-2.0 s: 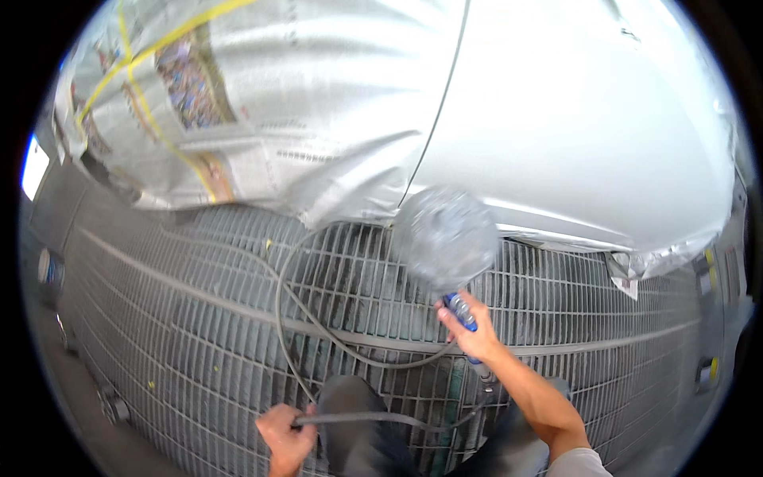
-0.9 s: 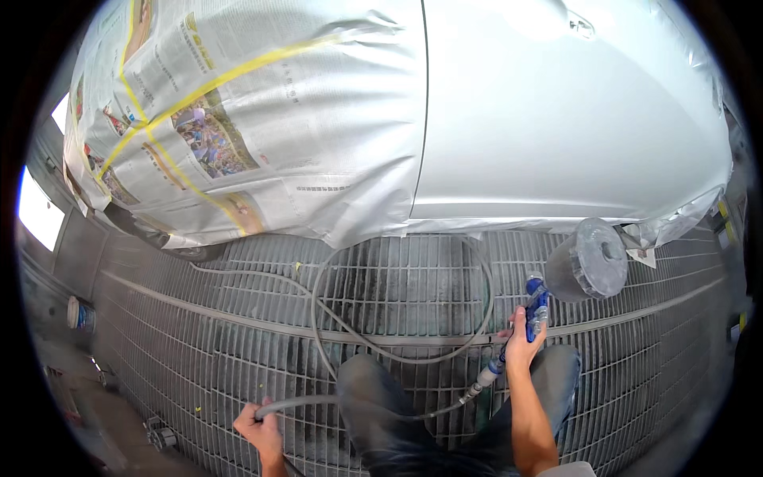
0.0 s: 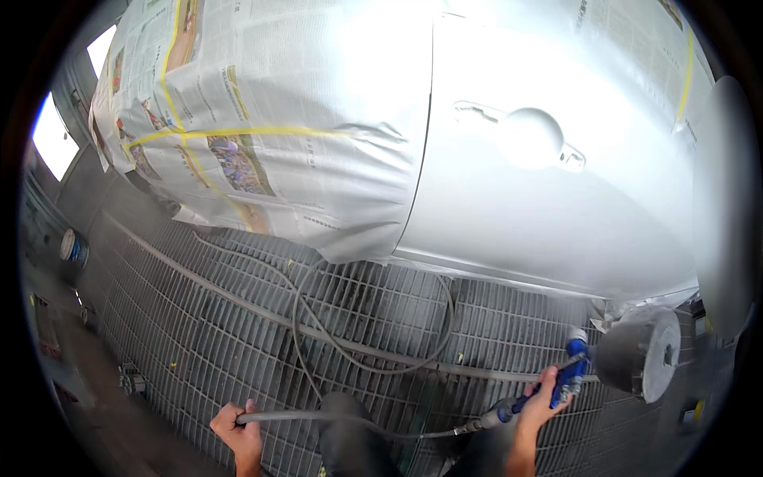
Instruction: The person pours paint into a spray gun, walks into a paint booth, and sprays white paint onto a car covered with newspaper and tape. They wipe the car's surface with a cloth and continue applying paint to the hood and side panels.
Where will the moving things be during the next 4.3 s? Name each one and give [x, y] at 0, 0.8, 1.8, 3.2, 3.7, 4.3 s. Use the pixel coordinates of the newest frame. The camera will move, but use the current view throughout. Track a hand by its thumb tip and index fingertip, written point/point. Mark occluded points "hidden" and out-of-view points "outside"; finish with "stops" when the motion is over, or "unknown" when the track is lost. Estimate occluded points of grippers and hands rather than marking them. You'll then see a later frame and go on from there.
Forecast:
blue spray gun with grey paint cup: [581, 358] [717, 297] [741, 189] hidden hidden hidden
grey air hose: [328, 416] [252, 457] [287, 460] [524, 424] [558, 433] outside
left hand: [249, 404]/[243, 424] [116, 397]/[113, 425] [129, 404]/[129, 438] [493, 468]/outside outside outside
right hand: [552, 370]/[552, 366] [689, 318]/[687, 319] [731, 200]/[726, 206] unknown

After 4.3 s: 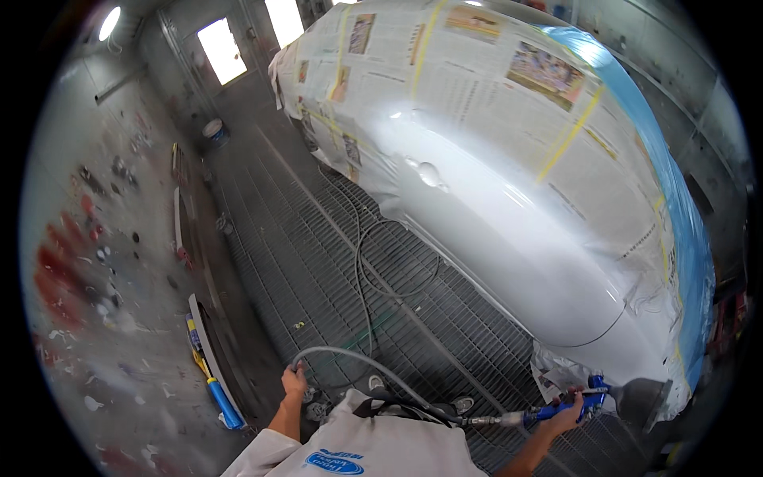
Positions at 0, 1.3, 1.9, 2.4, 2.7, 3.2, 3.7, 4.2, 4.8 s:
blue spray gun with grey paint cup: [596, 394] [398, 219] [346, 173] [375, 228] [377, 252] [336, 343] [295, 371] hidden hidden
grey air hose: [358, 357] [263, 203] [270, 204] [281, 204] [291, 208] [327, 240] [359, 245] [358, 219] [358, 219]
left hand: [299, 361]/[297, 368] [234, 156]/[231, 166] [246, 155]/[243, 162] [259, 158]/[255, 164] [275, 162]/[274, 157] [316, 216]/[325, 211] [338, 238]/[341, 236] [330, 241]/[334, 238] [334, 223]/[335, 221]
right hand: [579, 394]/[581, 387] [380, 216]/[391, 218] [331, 166]/[342, 165] [366, 222]/[366, 221] [372, 243]/[375, 244] [337, 335]/[336, 338] [300, 366]/[299, 366] [307, 357]/[312, 355] [343, 335]/[343, 337]

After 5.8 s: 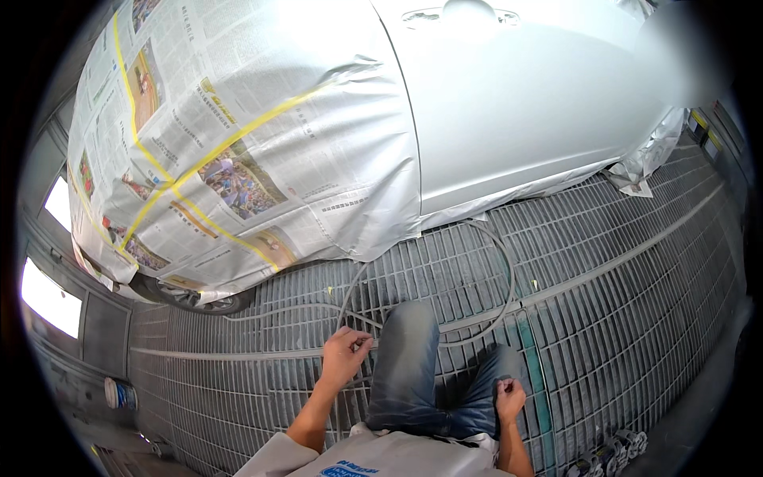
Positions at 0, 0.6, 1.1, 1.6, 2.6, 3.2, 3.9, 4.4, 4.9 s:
newspaper masking sheet with yellow tape: [268, 185] [268, 185] [268, 185] [268, 185] [272, 189] [277, 182] [271, 180] [263, 201] [266, 207]
left hand: [370, 342]/[368, 338] [386, 346]/[384, 341] [389, 346]/[387, 341] [390, 328]/[388, 324] [384, 355]/[384, 348] [379, 350]/[380, 344] [382, 347]/[383, 342] [388, 337]/[383, 331] [368, 296]/[361, 282]
right hand: [501, 383]/[505, 386] [503, 376]/[507, 377] [504, 375]/[507, 377] [485, 348]/[486, 350] [408, 249]/[409, 251] [386, 246]/[388, 247] [353, 246]/[353, 247] [360, 253]/[359, 253] [370, 285]/[370, 285]

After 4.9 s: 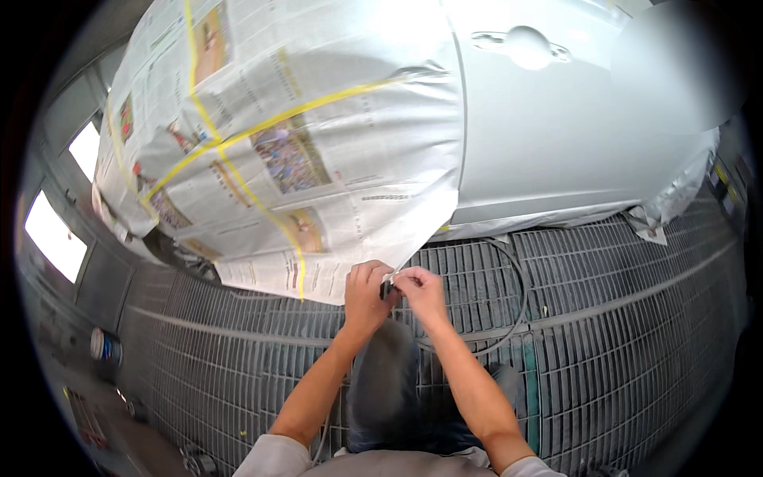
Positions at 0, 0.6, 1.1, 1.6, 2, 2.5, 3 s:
newspaper masking sheet with yellow tape: [316, 179] [310, 174] [285, 182] [247, 155] [243, 148] [269, 166] [266, 188]
left hand: [392, 288]/[390, 273] [340, 266]/[344, 257] [203, 205]/[199, 205] [78, 183]/[77, 173] [81, 170]/[84, 173] [144, 191]/[149, 192] [138, 190]/[151, 188]
right hand: [397, 277]/[396, 278] [391, 292]/[388, 286] [459, 336]/[455, 333] [480, 368]/[476, 367] [478, 379]/[476, 378] [492, 382]/[489, 379] [494, 416]/[492, 416]

